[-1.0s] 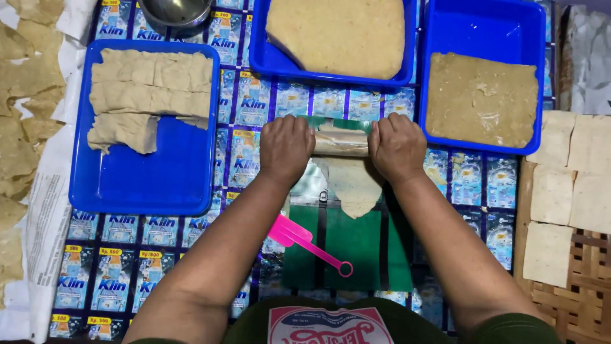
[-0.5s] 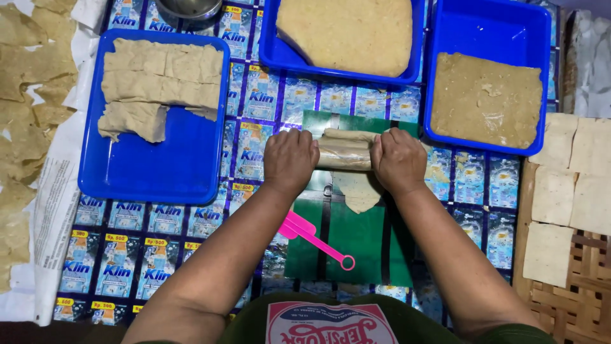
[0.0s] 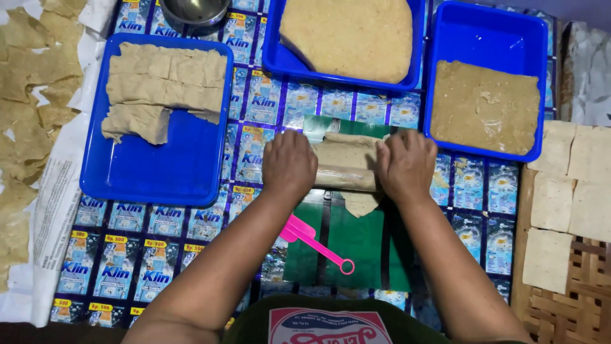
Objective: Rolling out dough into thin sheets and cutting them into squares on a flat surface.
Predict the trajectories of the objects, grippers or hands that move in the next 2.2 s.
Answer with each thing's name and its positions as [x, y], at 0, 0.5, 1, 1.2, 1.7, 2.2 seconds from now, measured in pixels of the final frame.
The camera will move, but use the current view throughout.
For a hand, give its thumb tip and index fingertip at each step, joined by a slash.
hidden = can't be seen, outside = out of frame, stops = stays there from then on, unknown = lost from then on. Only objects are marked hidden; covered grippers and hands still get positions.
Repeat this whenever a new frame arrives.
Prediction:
wooden rolling pin: [345, 178] [338, 183] [340, 186] [340, 194] [337, 207] [374, 177]
left hand: [313, 147]/[305, 141] [311, 162]/[308, 132] [316, 167]/[312, 141] [320, 205]/[318, 171] [336, 196]/[339, 169] [383, 129]/[380, 92]
right hand: [376, 143]/[386, 143] [366, 161]/[370, 133] [365, 167]/[369, 141] [360, 204]/[365, 169] [345, 221]/[381, 199] [413, 156]/[433, 130]

